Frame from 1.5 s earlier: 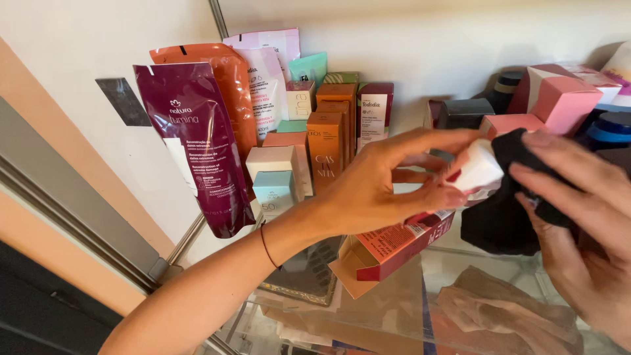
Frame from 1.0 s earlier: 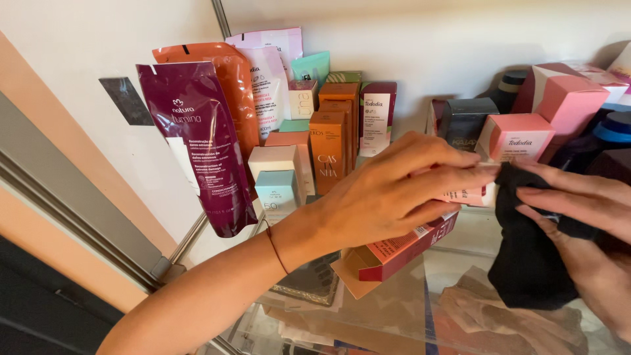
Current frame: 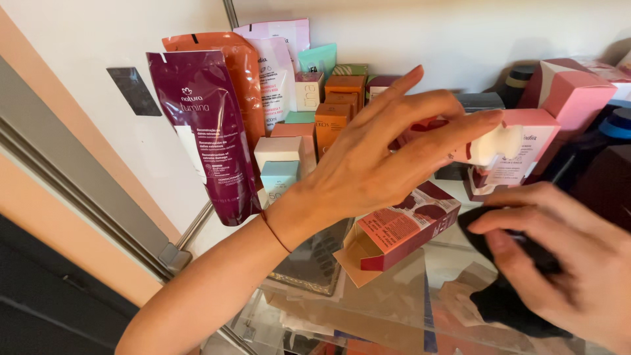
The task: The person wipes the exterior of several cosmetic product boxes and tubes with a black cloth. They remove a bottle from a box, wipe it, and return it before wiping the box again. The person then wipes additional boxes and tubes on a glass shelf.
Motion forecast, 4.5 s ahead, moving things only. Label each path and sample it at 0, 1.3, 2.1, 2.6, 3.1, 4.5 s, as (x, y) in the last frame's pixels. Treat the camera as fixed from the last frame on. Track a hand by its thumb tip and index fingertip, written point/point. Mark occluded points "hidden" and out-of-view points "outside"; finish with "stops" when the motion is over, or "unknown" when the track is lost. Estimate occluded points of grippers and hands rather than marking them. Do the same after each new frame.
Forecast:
black cloth: (518, 281) (497, 283) (499, 286) (499, 285) (499, 285) (494, 290)
pink cream tube with white cap: (454, 143) (377, 150) (402, 143) (395, 129) (395, 155) hidden
pink and red Tododia box: (404, 225) (427, 199) (441, 189) (437, 189) (440, 190) (437, 186)
left hand: (448, 130)/(484, 125) (390, 192)/(401, 142) (416, 174)/(422, 129) (407, 156)/(420, 121) (397, 182)/(424, 132) (412, 181)/(437, 168)
right hand: (494, 238)/(473, 232) (456, 241)/(459, 174) (458, 235)/(460, 179) (458, 238)/(462, 183) (461, 236)/(466, 182) (454, 238)/(453, 182)

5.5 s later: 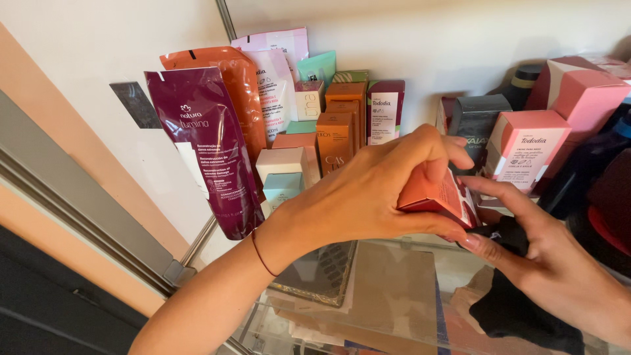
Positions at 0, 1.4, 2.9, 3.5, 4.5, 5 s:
black cloth: (508, 301) (513, 297) (499, 239) (516, 210) (518, 202) (485, 207)
pink and red Tododia box: (442, 197) (462, 181) (459, 208) (435, 215) (436, 211) (417, 216)
left hand: (460, 246)/(430, 186) (449, 207)/(446, 94) (438, 164)/(468, 177) (444, 166)/(472, 186) (443, 166)/(486, 167) (459, 219)/(429, 160)
right hand: (467, 247)/(458, 186) (487, 236)/(457, 196) (483, 352)/(429, 296) (522, 231)/(496, 228) (531, 219)/(499, 206) (494, 237)/(473, 212)

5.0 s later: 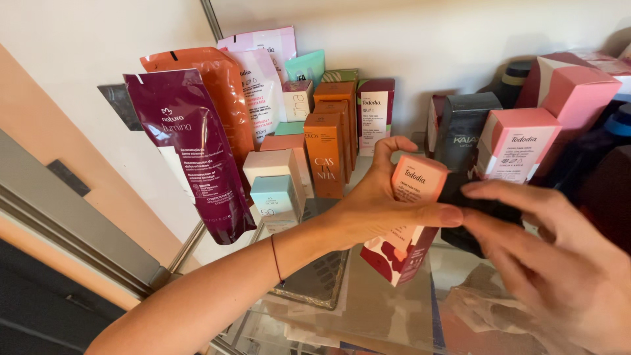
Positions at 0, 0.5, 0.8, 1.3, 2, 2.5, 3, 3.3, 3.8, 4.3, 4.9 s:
black cloth: (473, 209) (473, 209) (457, 240) (460, 238) (507, 198) (485, 217) (453, 250) (462, 263) (449, 301) (459, 278) (463, 281)
pink and red Tododia box: (406, 219) (386, 189) (404, 205) (418, 221) (422, 225) (413, 196) (402, 184) (414, 159) (420, 153) (454, 177) (508, 197)
left hand: (447, 222)/(418, 161) (413, 156)/(390, 129) (423, 170)/(401, 127) (429, 174)/(420, 146) (430, 179)/(446, 150) (395, 144)/(414, 111) (384, 145)/(399, 115) (411, 160)/(394, 117) (434, 174)/(419, 139) (483, 212)/(471, 153) (493, 208)/(518, 156)
right hand: (482, 240)/(461, 215) (476, 231)/(454, 222) (472, 285)/(434, 263) (463, 329)/(420, 294) (517, 196)/(498, 178) (471, 230)/(464, 179) (449, 261)/(421, 211) (459, 244)/(437, 193) (451, 319)/(425, 215) (449, 352)/(400, 328) (451, 348)/(398, 331)

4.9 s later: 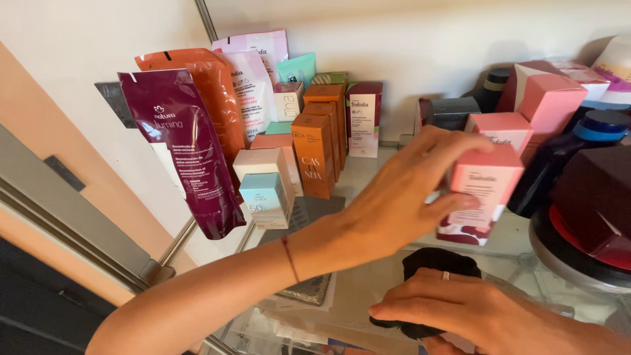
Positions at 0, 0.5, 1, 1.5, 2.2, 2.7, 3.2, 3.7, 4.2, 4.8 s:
black cloth: (437, 274) (439, 271) (439, 268) (494, 237) (494, 237) (479, 255) (472, 256) stops
pink and red Tododia box: (478, 195) (508, 180) (502, 173) stops
purple and green Tododia box: (364, 119) (364, 119) (364, 119) hidden hidden (407, 189) (429, 197) (424, 198) (419, 204) (417, 206)
left hand: (467, 206)/(489, 157) (499, 196)/(516, 139) (516, 208)/(502, 109) (360, 118)/(375, 80) (366, 142)/(376, 123) (409, 205)/(430, 156) (426, 221)/(435, 169) (418, 230)/(411, 167) (404, 224)/(393, 175) (397, 227)/(386, 180)
right hand: (422, 336)/(375, 322) (420, 337)/(376, 320) (420, 345)/(378, 318) (446, 268)/(399, 253) (447, 272)/(400, 256) (439, 253)/(466, 173) (439, 256)/(459, 223) (440, 254)/(463, 219) (443, 251)/(455, 198) (443, 252)/(452, 199)

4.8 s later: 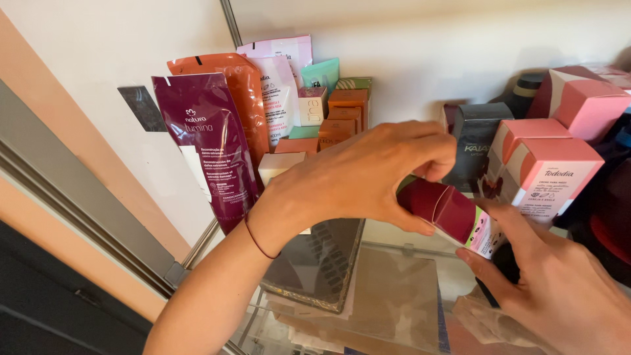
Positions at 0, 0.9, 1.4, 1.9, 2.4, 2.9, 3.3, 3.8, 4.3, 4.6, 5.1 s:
left hand: (430, 236)/(422, 188) (470, 211)/(455, 175) (462, 203)/(435, 156) (468, 209)/(447, 174) (481, 205)/(492, 185) (452, 147)/(473, 165) (470, 195)/(458, 193) (455, 216)/(466, 188) (460, 217)/(458, 191) (456, 225)/(448, 195) (409, 111)/(390, 66)
right hand: (471, 263)/(481, 207) (459, 273)/(483, 226) (462, 270)/(479, 214) (463, 273)/(479, 214) (463, 275)/(480, 191) (463, 277)/(474, 224) (463, 274)/(473, 219) (463, 273)/(471, 219) (464, 272)/(469, 221) (464, 272)/(473, 219) (468, 263)/(484, 212)

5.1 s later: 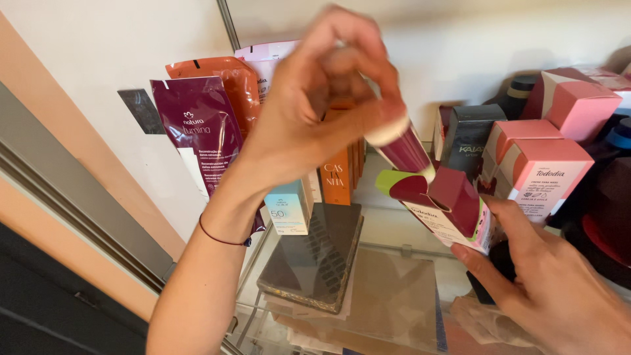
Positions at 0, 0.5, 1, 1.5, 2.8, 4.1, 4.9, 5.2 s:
black cloth: (497, 268) (498, 270) (500, 272) (503, 281) (429, 220) (510, 216) (443, 240) (495, 222)
purple and green Tododia box: (446, 210) (436, 239) (400, 264) stops
purple cream tube with white cap: (404, 148) (388, 110) (446, 179) (490, 185) (462, 177) (460, 225) (456, 210) (438, 231)
left hand: (402, 112)/(383, 68) (361, 48)/(320, 14) (433, 120)/(410, 87) (474, 191)/(491, 127) (404, 128)/(487, 178) (433, 155)/(517, 188) (459, 166)/(484, 185) (468, 171)/(501, 202)
right hand: (465, 262)/(480, 212) (480, 269)/(452, 213) (460, 274)/(486, 177) (484, 243)/(476, 237) (476, 296)/(430, 253) (546, 221)/(497, 207) (494, 353)/(443, 266) (533, 239)/(486, 226)

